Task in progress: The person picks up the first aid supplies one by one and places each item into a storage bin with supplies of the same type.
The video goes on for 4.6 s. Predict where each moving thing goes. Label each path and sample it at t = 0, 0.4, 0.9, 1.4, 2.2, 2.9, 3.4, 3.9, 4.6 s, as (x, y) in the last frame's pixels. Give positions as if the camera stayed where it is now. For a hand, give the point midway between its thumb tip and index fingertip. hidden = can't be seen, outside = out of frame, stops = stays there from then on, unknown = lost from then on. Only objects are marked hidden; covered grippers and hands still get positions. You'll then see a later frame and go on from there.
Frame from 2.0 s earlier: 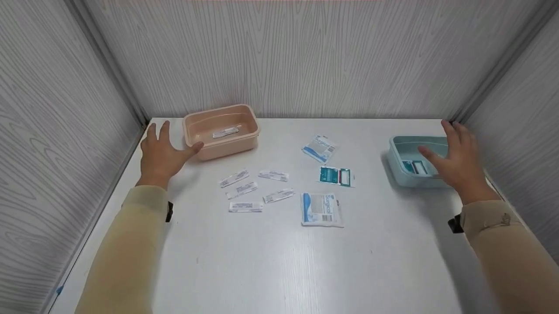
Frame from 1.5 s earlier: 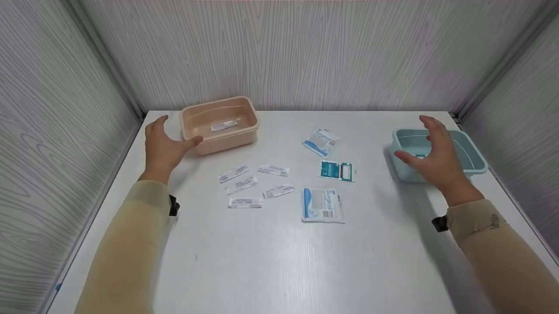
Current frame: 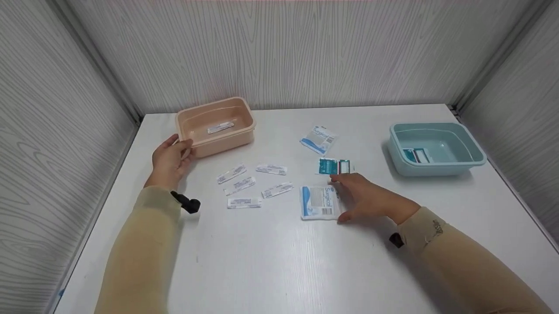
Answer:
peach plastic bin: (216, 126) (213, 129) (209, 133) (206, 137) (196, 142) (192, 144) stops
large white and blue gauze packet: (321, 202) (321, 203) (326, 201) (339, 184) (380, 151) (423, 130) (439, 132) (443, 135) (429, 153)
left hand: (182, 133) (180, 136) (176, 141) (170, 145) (159, 152) (154, 153) stops
right hand: (329, 196) (328, 199) (332, 194) (347, 180) (388, 151) (430, 130) (445, 133) (451, 135) (432, 123)

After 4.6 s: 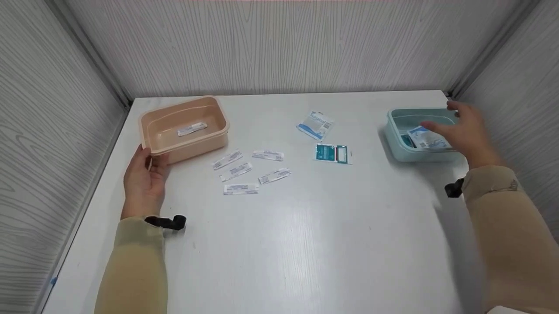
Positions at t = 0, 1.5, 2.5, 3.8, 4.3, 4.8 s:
teal and white sachet: (333, 154) (333, 154) (333, 154) (335, 153) (345, 144) (368, 129)
right hand: (430, 107) (350, 124) (335, 150) (341, 153) (353, 145) (373, 133)

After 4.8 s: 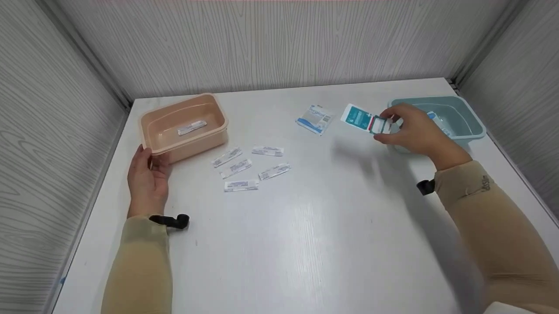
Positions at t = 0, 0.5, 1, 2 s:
teal and white sachet: (367, 120) (398, 115) (427, 112) (415, 129)
right hand: (372, 124) (402, 118) (430, 116) (431, 110)

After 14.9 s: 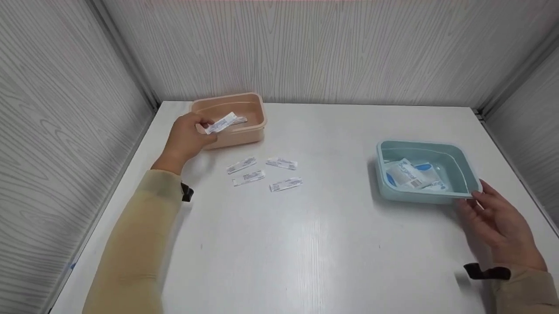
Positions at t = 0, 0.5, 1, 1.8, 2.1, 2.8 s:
white wrapped adhesive bandage: (221, 123) (215, 112) (226, 126) stops
left hand: (211, 126) (206, 114) (210, 112) (231, 157) (235, 171) (239, 179)

